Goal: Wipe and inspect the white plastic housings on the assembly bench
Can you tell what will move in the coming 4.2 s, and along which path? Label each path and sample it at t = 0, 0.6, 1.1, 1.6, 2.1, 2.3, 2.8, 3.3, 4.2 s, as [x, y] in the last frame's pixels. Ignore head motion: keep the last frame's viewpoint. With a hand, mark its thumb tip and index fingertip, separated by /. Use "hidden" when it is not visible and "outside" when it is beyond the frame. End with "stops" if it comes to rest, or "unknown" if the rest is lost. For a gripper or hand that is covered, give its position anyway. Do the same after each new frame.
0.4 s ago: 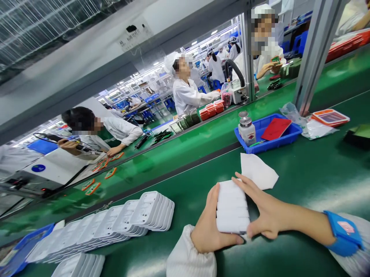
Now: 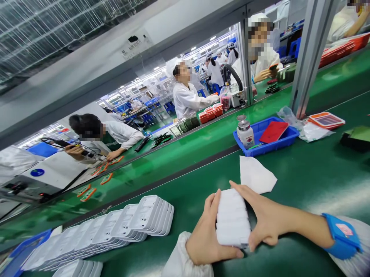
stack of white plastic housings: [232, 219] [231, 216] [230, 211] [229, 207] [229, 207] [230, 207] [232, 209] [239, 209] [239, 209]
left hand: [242, 265]/[218, 191] [242, 260]/[211, 188] [239, 252]/[210, 188] [240, 244]/[207, 186] [241, 239]/[206, 187] [242, 241]/[209, 188] [242, 241]/[213, 187] [246, 232]/[217, 188] [247, 235]/[218, 189]
right hand: [253, 256]/[231, 182] [249, 248]/[233, 179] [250, 244]/[236, 177] [249, 234]/[237, 176] [251, 227]/[238, 174] [249, 229]/[237, 175] [252, 236]/[234, 178] [244, 182]/[236, 180] [242, 183]/[237, 181]

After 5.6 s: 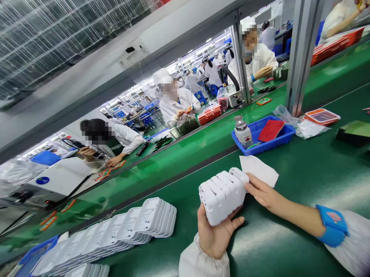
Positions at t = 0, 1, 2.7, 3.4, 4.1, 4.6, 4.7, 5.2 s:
stack of white plastic housings: [223, 196] [229, 196] [233, 206] [253, 195] [251, 191] [248, 190] [246, 191] [243, 191]
left hand: [204, 201]/[222, 189] [206, 197]/[225, 188] [213, 193]/[222, 186] [240, 190]/[255, 187] [233, 191]/[252, 189] [231, 191]/[249, 189] [230, 191]/[248, 188] [227, 192]/[245, 190]
right hand: [243, 183]/[231, 176] [242, 188]/[227, 185] [243, 215]/[230, 181] [254, 185]/[241, 171] [255, 181]/[248, 165] [249, 184]/[249, 163] [245, 199]/[245, 167] [245, 205]/[243, 165]

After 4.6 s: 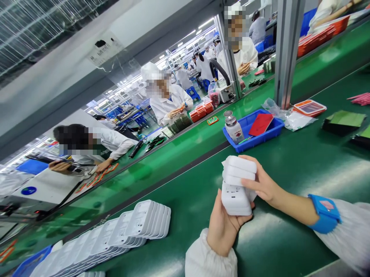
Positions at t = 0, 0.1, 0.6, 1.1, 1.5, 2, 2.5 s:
stack of white plastic housings: [238, 185] [236, 187] [234, 187] [237, 180] [224, 181] [228, 194] [233, 211]
left hand: [222, 188]/[240, 185] [221, 188]/[239, 184] [219, 189]/[236, 185] [221, 189]/[238, 187] [221, 196]/[211, 184] [226, 209]/[210, 207] [230, 221]/[228, 224]
right hand: [239, 180]/[239, 159] [235, 196]/[234, 163] [235, 201]/[233, 162] [235, 186]/[239, 154] [238, 190]/[230, 159] [245, 193]/[233, 165] [241, 203]/[237, 170]

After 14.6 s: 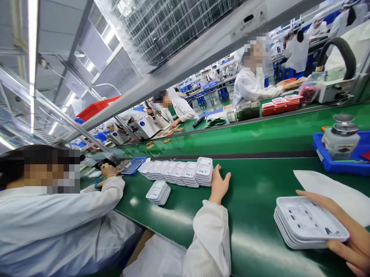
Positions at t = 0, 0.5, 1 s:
stack of white plastic housings: [308, 223] [305, 221] [302, 218]
row of overlapping white housing stacks: [175, 172] [163, 171] [157, 172]
left hand: [228, 174]/[219, 164] [203, 166]/[198, 163] [210, 167]/[208, 167]

